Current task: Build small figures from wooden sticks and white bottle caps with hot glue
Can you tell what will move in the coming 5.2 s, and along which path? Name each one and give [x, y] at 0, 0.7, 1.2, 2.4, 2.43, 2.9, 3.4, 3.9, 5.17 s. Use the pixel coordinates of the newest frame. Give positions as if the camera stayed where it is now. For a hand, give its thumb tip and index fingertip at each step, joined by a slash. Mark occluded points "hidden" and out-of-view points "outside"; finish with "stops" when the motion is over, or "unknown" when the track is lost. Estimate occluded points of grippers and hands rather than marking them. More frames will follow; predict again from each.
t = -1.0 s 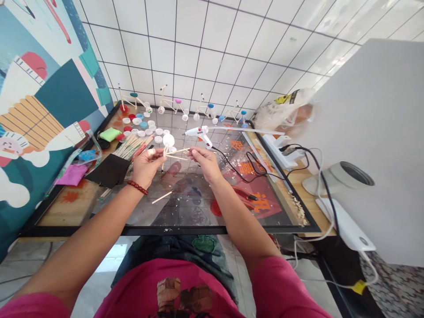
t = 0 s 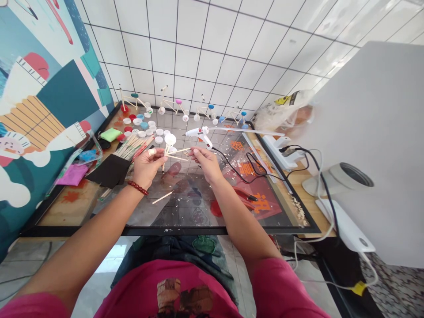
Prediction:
wooden stick figure with white cap: [170, 152] [170, 153] [169, 154] [166, 154] [165, 154] [157, 154] [157, 154] [153, 154] [157, 157]
left hand: [169, 158]/[164, 151] [171, 158]/[167, 153] [171, 157]/[167, 153] [164, 156]/[160, 153] [163, 156]/[160, 153] [156, 155]/[155, 154] [150, 155]/[145, 154] [147, 166]/[145, 166] unknown

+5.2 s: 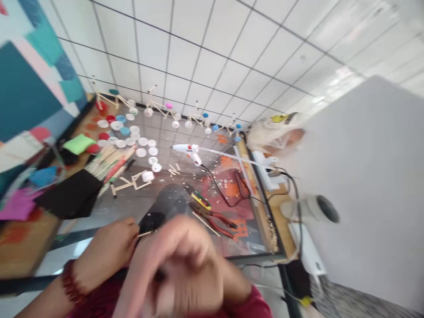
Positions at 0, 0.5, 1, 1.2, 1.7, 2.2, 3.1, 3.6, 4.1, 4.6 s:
short wooden stick: hidden [161, 192] [161, 197] [162, 201] [163, 211] [163, 206] [160, 202] stops
longer wooden stick: [207, 224] [207, 224] [207, 224] [207, 224] [207, 224] [207, 224] [202, 218] [183, 223] [173, 211] [179, 212]
red-handled pliers: [212, 217] [212, 217] [212, 217] [212, 217] [212, 217] [212, 217] [212, 217] [212, 217] [212, 217] [211, 199]

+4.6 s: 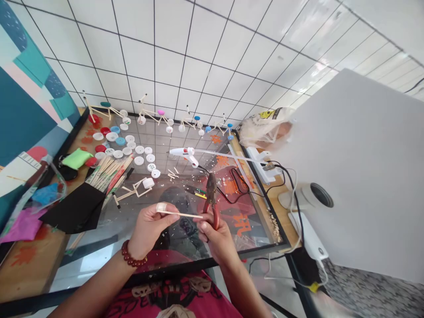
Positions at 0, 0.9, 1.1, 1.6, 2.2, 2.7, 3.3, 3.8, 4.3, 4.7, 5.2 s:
longer wooden stick: [182, 215] [174, 206] [174, 208] [175, 209] [174, 213] [177, 220] [174, 222] [175, 222] [180, 233] stops
red-handled pliers: [211, 199] [206, 212] [201, 216] [197, 221] [195, 228] [192, 227] [192, 225] [194, 228] [200, 235] stops
left hand: [180, 215]/[175, 211] [177, 211]/[177, 208] [177, 212]/[177, 210] [176, 214]/[177, 211] [177, 216]/[177, 214] [180, 220]/[179, 222] [181, 218]/[177, 223] [182, 219]/[178, 221] [187, 224]/[187, 234] [190, 229]/[188, 236] [189, 227]/[187, 234]
right hand: [201, 224]/[196, 224] [205, 241]/[199, 227] [210, 255]/[196, 231] [219, 265]/[195, 229] [220, 270]/[191, 233] [222, 266]/[196, 253] [219, 260]/[201, 256] [221, 260]/[202, 257] [232, 267]/[212, 267] [232, 271]/[214, 271] [230, 268]/[209, 266]

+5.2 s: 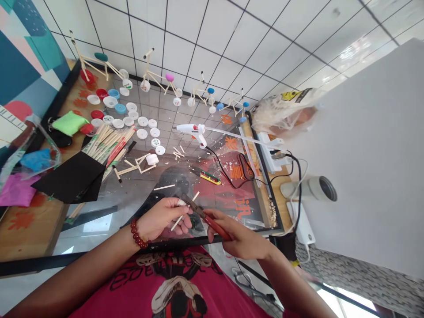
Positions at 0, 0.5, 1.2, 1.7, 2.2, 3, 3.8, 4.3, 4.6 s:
longer wooden stick: [184, 213] [180, 199] hidden hidden [172, 211] [169, 207] [170, 189] [176, 187] [176, 185]
small wooden stick offcut: hidden hidden [188, 189] [188, 189] [188, 189] [188, 189] [188, 189] [188, 171] [191, 155]
red-handled pliers: [205, 217] [201, 207] [195, 208] [194, 207] [199, 207] [196, 187] [205, 186] [210, 190] [210, 190]
left hand: [196, 208]/[191, 214] [186, 201]/[187, 214] [185, 201]/[186, 208] [184, 199]/[184, 207] [187, 200]/[180, 203] [183, 194]/[177, 197] [174, 185]/[172, 177] [177, 186]/[174, 180] [175, 187]/[171, 178]
right hand: [232, 247]/[212, 244] [220, 229]/[203, 201] [204, 221]/[199, 211] [205, 220]/[200, 214] [207, 218]/[203, 213] [198, 195]/[200, 189] [200, 188]/[206, 182] [187, 173]/[190, 170] [192, 160]/[188, 155]

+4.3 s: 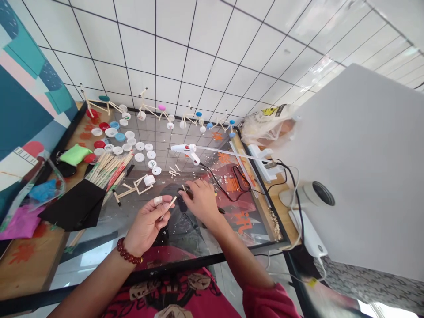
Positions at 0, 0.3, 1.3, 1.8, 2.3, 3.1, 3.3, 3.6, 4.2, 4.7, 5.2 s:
longer wooden stick: [170, 206] [171, 204] [176, 200] [164, 225] [167, 220] stops
small wooden stick offcut: [184, 188] [185, 173] [181, 171] [181, 171] [181, 171] [181, 171] [181, 171] [181, 171] [181, 171] hidden hidden
white bottle cap: [156, 170] [156, 170] [156, 170] [156, 170] [156, 170] [165, 213] [158, 214] [157, 209] [153, 205] [173, 151] [169, 155]
white hot glue gun: [186, 150] [186, 150] [186, 150] [186, 150] [186, 150] [186, 150] [186, 150] [186, 150] [195, 157] [227, 140] [245, 126]
left hand: [172, 204]/[171, 199] [171, 206]/[168, 196] [165, 204]/[163, 203] [55, 208]/[46, 203] [158, 249]/[157, 235] [164, 214]/[165, 207] [157, 212]/[157, 205] [158, 214]/[157, 203] [154, 209]/[151, 197] [173, 158]/[170, 143] [177, 155]/[169, 139]
right hand: [184, 191]/[186, 187] [186, 178]/[183, 174] [178, 200]/[176, 205] [171, 221]/[169, 228] [172, 185]/[166, 184] [175, 221]/[176, 204] [203, 193]/[204, 184] [197, 168]/[202, 155] [189, 165]/[191, 164] [218, 152]/[215, 144] [242, 137]/[235, 133]

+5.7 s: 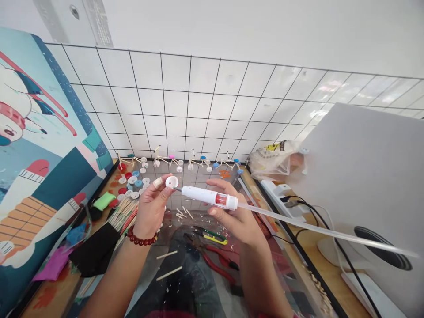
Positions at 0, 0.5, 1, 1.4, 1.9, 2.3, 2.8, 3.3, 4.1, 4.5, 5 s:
white bottle cap: [172, 183] [170, 184] [172, 187] [170, 186] [172, 187] [167, 183] [165, 291] [168, 289] [172, 240] [171, 245] [166, 242]
white hot glue gun: [209, 197] [205, 197] [204, 196] [211, 190] [205, 196] [209, 190] [212, 178] [208, 180] [214, 179] stops
left hand: [172, 186]/[169, 177] [172, 190]/[167, 178] [171, 191]/[170, 184] [169, 190]/[168, 181] [172, 191]/[170, 182] [168, 191]/[166, 184] [166, 294]/[169, 287] [168, 294]/[171, 286] [170, 264]/[172, 252] [171, 257]/[172, 243] [165, 242]/[170, 238]
right hand: [208, 209]/[207, 184] [202, 209]/[203, 183] [201, 208]/[202, 183] [209, 200]/[210, 177] [203, 207]/[203, 183] [210, 203]/[207, 180] [205, 184]/[208, 169] [204, 186]/[206, 176] [208, 187]/[210, 177] stops

